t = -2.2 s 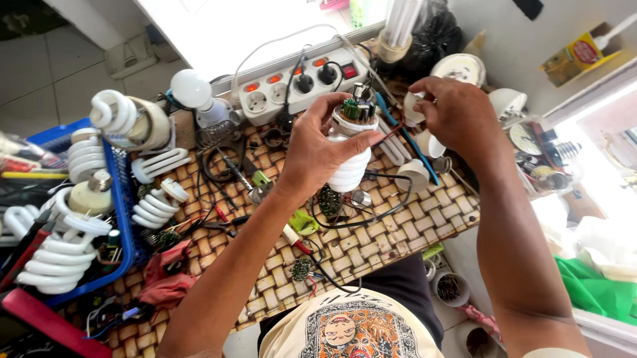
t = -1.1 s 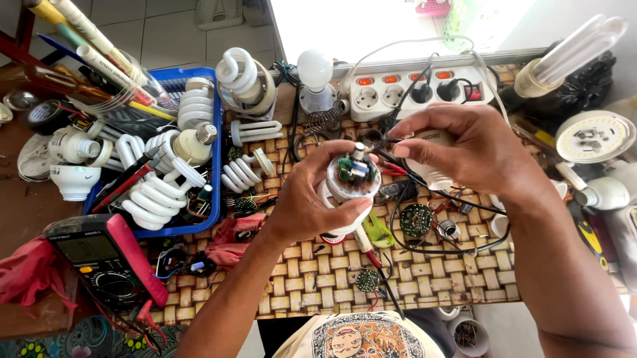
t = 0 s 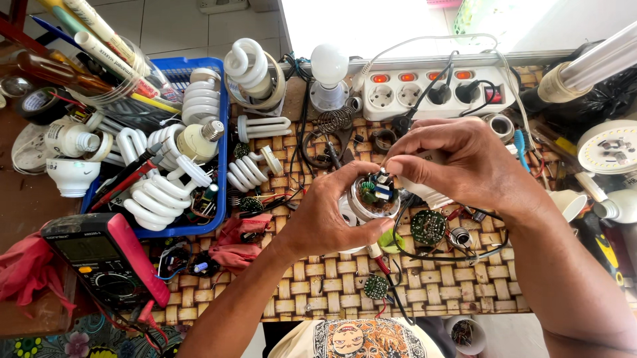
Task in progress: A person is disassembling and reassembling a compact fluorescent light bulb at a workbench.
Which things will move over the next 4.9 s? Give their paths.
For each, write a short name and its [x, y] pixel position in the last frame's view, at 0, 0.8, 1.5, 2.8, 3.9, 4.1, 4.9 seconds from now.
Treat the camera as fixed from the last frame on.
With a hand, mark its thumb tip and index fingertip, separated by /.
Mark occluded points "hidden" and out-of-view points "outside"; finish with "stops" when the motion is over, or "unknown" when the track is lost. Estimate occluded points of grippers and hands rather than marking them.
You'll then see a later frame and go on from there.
spiral CFL bulb with exposed circuit board: [370, 204] [358, 194] [365, 202] [358, 204] [302, 223] [300, 233] [275, 216]
white plastic bulb base housing: [425, 179] [427, 152] [427, 159] [420, 155] [405, 143] stops
left hand: [389, 224]/[386, 179] [381, 214]/[366, 162] [385, 221]/[380, 177] [375, 229]/[371, 168] [328, 229]/[306, 188] [326, 240]/[301, 194] [296, 223]/[269, 176]
right hand: [389, 168]/[387, 173] [429, 138]/[414, 137] [400, 178]/[396, 147] [412, 172]/[407, 135] [336, 230]/[334, 220] [325, 240]/[329, 233] [380, 149]/[392, 179]

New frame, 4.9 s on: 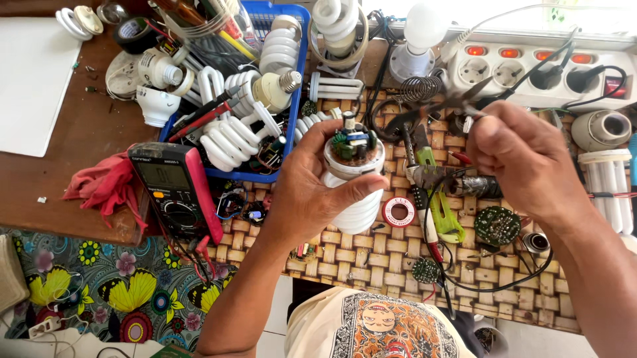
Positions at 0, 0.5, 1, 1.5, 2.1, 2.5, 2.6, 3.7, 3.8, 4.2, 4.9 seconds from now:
spiral CFL bulb with exposed circuit board: [353, 174] [390, 130] [387, 116] [384, 121] stops
needle-nose pliers with dark handles: [446, 105] [493, 100] [453, 150] [452, 161] [451, 166] [450, 167] [450, 167] [434, 152] [434, 152] [434, 152] [445, 150]
left hand: [377, 184]/[352, 132] [426, 137]/[392, 99] [418, 126]/[375, 90] [416, 127]/[375, 93] [417, 132]/[379, 96] [416, 133]/[381, 97] [417, 132]/[382, 96] [409, 123]/[371, 93] [410, 123]/[372, 93] [412, 123]/[374, 92] [415, 130]/[377, 96]
right hand: [481, 122]/[485, 159] [523, 120]/[517, 148] [451, 161]/[460, 156] [447, 176]/[459, 160] [449, 180]/[458, 165] [448, 182]/[459, 166] [447, 181]/[460, 167] [437, 163]/[444, 160] [434, 163]/[442, 160] [434, 163]/[444, 166] [444, 160]/[453, 152]

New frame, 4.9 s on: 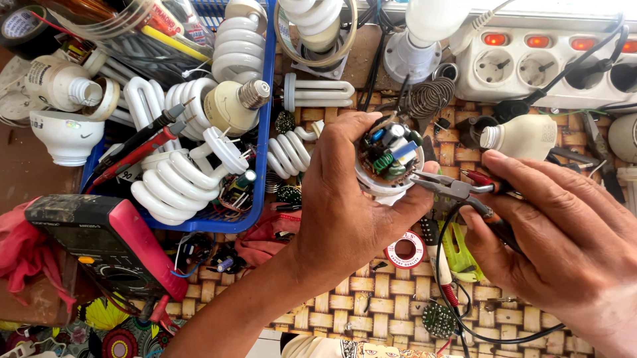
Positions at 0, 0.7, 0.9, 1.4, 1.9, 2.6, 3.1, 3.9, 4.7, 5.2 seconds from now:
needle-nose pliers with dark handles: [470, 193] [468, 197] [466, 196] [466, 197] [462, 201] [456, 194] [475, 185] [471, 190] [486, 177] [495, 174]
left hand: [429, 171]/[375, 125] [431, 170]/[377, 126] [430, 167]/[375, 126] [431, 167]/[371, 127] [428, 164]/[370, 131] [427, 158]/[371, 117] [422, 171]/[378, 120] [430, 164]/[381, 123] [434, 172]/[393, 116] [441, 182]/[401, 120]
right hand: [470, 209]/[480, 194] [468, 210]/[477, 196] [465, 212]/[477, 196] [466, 209]/[481, 196] [461, 215]/[481, 218] [454, 211]/[472, 211] [477, 199]/[489, 190] [468, 204]/[489, 197] [488, 189]/[496, 184] [498, 189]/[504, 174]

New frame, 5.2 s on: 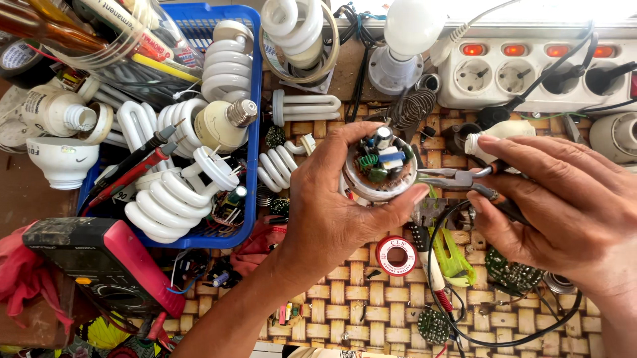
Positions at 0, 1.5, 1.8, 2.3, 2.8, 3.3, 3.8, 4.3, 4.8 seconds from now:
spiral CFL bulb with exposed circuit board: [379, 169] [387, 186] [395, 193] [380, 180] [376, 181] [372, 180] stops
needle-nose pliers with dark handles: [473, 182] [462, 193] [495, 195] [469, 205] [460, 204] [455, 200] stops
left hand: [420, 193]/[379, 135] [423, 203]/[392, 148] [435, 219]/[408, 155] [424, 208]/[374, 143] [428, 199]/[366, 147] [417, 197]/[359, 147] [418, 187]/[357, 144] stops
right hand: [475, 197]/[482, 181] [466, 206]/[492, 200] [499, 214]/[500, 193] [470, 227]/[479, 197] [457, 220]/[478, 193] [451, 218]/[475, 193] [444, 217]/[481, 203] [443, 218]/[469, 191] [445, 218]/[472, 195]

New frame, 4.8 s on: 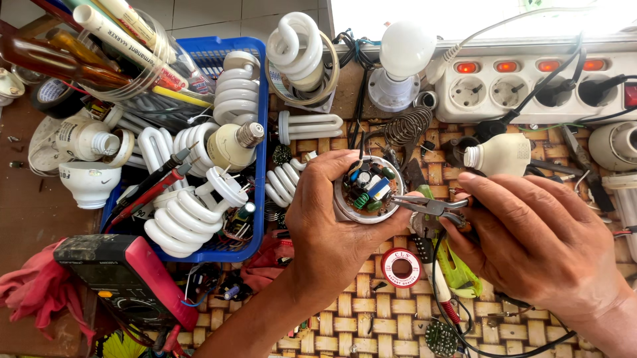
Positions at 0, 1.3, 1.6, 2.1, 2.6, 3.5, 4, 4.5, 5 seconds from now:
spiral CFL bulb with exposed circuit board: [368, 191] [371, 188] [371, 188] [373, 188] [378, 190] [376, 200] [376, 218] [404, 226] [418, 240]
white plastic bulb base housing: [500, 155] [500, 155] [500, 155] [500, 155] [500, 155] [500, 155] [500, 155] [500, 155] [483, 161]
needle-nose pliers with dark handles: [446, 209] [454, 197] [452, 198] [451, 199] [454, 202] [472, 170] [423, 208] [435, 221] [467, 236]
left hand: [414, 200]/[352, 162] [414, 199]/[359, 156] [413, 197]/[358, 155] [412, 199]/[363, 158] [418, 215]/[375, 159] [416, 209]/[373, 165] [410, 231]/[382, 170] [445, 266]/[412, 168] [448, 276]/[438, 197]
right hand: [441, 229]/[466, 206] [452, 215]/[470, 203] [454, 217]/[467, 204] [453, 215]/[467, 204] [458, 217]/[480, 208] [471, 204]/[480, 187] [419, 232]/[437, 222] [435, 256]/[457, 243] [485, 177]/[495, 145]

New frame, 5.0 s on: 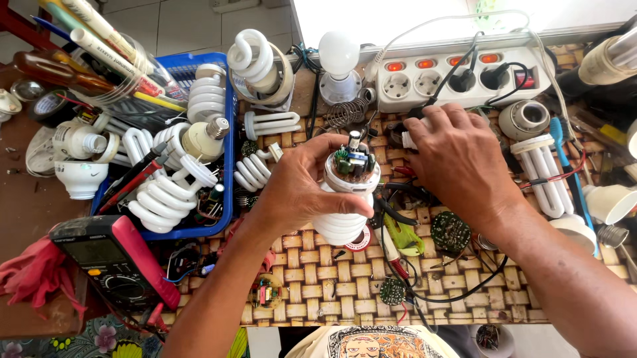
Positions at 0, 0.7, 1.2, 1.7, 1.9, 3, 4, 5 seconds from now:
spiral CFL bulb with exposed circuit board: [346, 191] [350, 202] [354, 209] [357, 209] [355, 207] [347, 206] [343, 217] [347, 217]
white plastic bulb base housing: [411, 138] [418, 126] [421, 127] [420, 123] [420, 125] [408, 130] [383, 162] [388, 154]
left hand: [369, 214]/[361, 158] [343, 221]/[352, 168] [338, 210]/[378, 170] [339, 206]/[373, 188] [334, 183]/[380, 170] [326, 197]/[360, 156] [322, 202]/[368, 170] [337, 214]/[374, 177]
right hand: [411, 150]/[415, 123] [438, 112]/[409, 100] [450, 104]/[419, 87] [454, 112]/[416, 81] [454, 114]/[414, 83] [439, 110]/[406, 103] [402, 144]/[369, 135] [402, 142]/[375, 122]

